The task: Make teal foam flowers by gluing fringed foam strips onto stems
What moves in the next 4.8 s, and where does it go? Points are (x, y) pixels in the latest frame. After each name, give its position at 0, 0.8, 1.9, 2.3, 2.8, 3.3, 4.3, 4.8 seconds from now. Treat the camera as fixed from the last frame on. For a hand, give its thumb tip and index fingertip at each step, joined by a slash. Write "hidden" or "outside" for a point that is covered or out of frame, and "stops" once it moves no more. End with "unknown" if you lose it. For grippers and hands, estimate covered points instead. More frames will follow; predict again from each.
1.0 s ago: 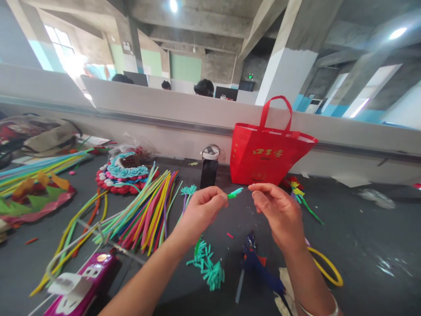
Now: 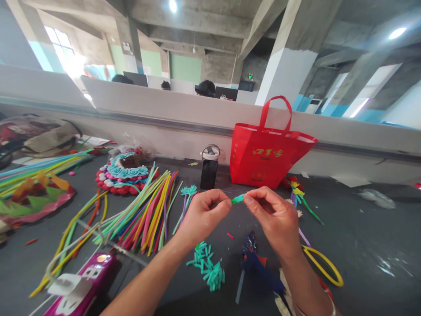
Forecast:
green stem with teal flower head: (235, 200) (224, 188) (232, 198) (219, 184) (217, 181) (218, 182) (223, 186) (225, 189)
blue hot glue gun: (253, 261) (253, 261) (253, 261) (253, 261) (253, 261) (253, 261) (256, 256) (283, 241)
left hand: (232, 203)/(228, 213) (221, 191)/(217, 202) (229, 198)/(223, 209) (217, 186)/(214, 198) (216, 185)/(215, 195) (216, 185)/(214, 197) (224, 190)/(219, 201) (224, 191)/(221, 203)
right hand: (245, 199)/(247, 203) (332, 186)/(333, 206) (249, 191)/(248, 195) (292, 176)/(290, 185) (285, 178)/(280, 187) (236, 198)/(234, 197) (264, 267)/(259, 255) (274, 259)/(259, 243)

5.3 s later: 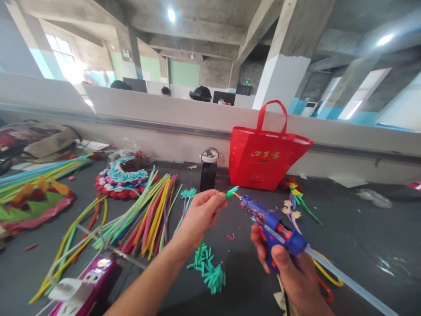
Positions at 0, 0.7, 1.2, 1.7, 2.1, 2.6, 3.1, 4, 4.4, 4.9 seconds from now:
green stem with teal flower head: (229, 194) (229, 194) (229, 195) (229, 194) (230, 196) (229, 196) (226, 193) (220, 189) stops
blue hot glue gun: (274, 229) (271, 228) (272, 228) (274, 228) (275, 228) (273, 230) (274, 227) (250, 250) (245, 249) (243, 243)
left hand: (228, 195)/(223, 208) (228, 195)/(223, 209) (228, 195)/(221, 209) (226, 195)/(220, 208) (228, 196)/(222, 209) (228, 196)/(223, 209) (224, 195)/(217, 207) (219, 191)/(210, 204) (219, 191)/(211, 204) (219, 191)/(214, 204)
right hand: (274, 245)/(256, 230) (267, 249)/(259, 237) (265, 250)/(259, 238) (267, 250)/(258, 239) (268, 251)/(258, 241) (264, 253)/(258, 242) (266, 243)/(255, 235) (253, 258)/(255, 251) (249, 253)/(248, 245) (204, 243)/(200, 244)

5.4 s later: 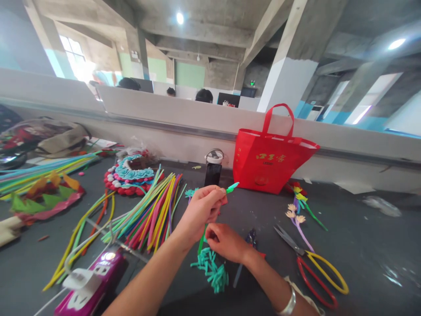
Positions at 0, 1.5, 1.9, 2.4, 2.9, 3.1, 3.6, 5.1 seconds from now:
green stem with teal flower head: (229, 190) (229, 189) (230, 191) (234, 193) (240, 198) (241, 200) (243, 203) (249, 203)
short teal petal piece: hidden hidden hidden (239, 217) (248, 203) (248, 202) (248, 203) hidden
left hand: (228, 192)/(221, 203) (228, 192)/(223, 204) (229, 192)/(222, 204) (233, 195)/(228, 206) (240, 199)/(234, 210) (242, 200)/(236, 212) (242, 204)/(238, 215) (250, 205)/(244, 214)
right hand: (212, 241)/(206, 242) (218, 248)/(213, 250) (218, 245)/(209, 249) (243, 217)/(241, 218) (256, 205)/(257, 201) (257, 204)/(259, 202) (255, 203)/(258, 203) (260, 203)/(258, 202)

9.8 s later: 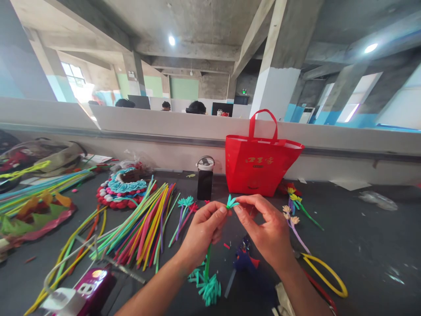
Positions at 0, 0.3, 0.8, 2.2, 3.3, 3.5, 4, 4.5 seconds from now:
green stem with teal flower head: (230, 206) (230, 207) (231, 208) (213, 197) stops
blue hot glue gun: (243, 259) (243, 259) (243, 259) (243, 259) (249, 262) (269, 243) (260, 221) (253, 221)
left hand: (228, 208)/(227, 218) (229, 209)/(230, 219) (230, 209)/(232, 219) (214, 199)/(221, 207) (208, 197)/(212, 203) (208, 197)/(211, 203) (210, 196)/(211, 204) (212, 197)/(211, 206)
right hand: (239, 207)/(236, 205) (240, 207)/(238, 207) (240, 206)/(238, 209) (235, 228)/(233, 229) (259, 274)/(253, 260) (263, 252)/(262, 244) (250, 238)/(244, 226) (243, 243)/(244, 225)

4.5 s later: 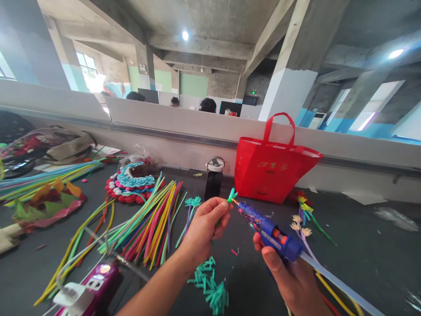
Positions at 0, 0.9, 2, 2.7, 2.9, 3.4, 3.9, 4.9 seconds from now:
blue hot glue gun: (271, 232) (270, 230) (271, 231) (270, 231) (270, 231) (269, 230) (283, 243) (275, 225)
left hand: (231, 203)/(229, 212) (231, 202)/(228, 211) (230, 203)/(231, 212) (229, 203)/(231, 213) (229, 202)/(230, 213) (228, 203)/(229, 214) (226, 202)/(227, 213) (222, 201)/(217, 213)
right hand: (262, 255)/(261, 235) (260, 255)/(259, 236) (259, 254)/(259, 235) (258, 257)/(259, 236) (259, 256)/(259, 236) (258, 254)/(258, 235) (270, 268)/(259, 237) (268, 243)/(260, 231)

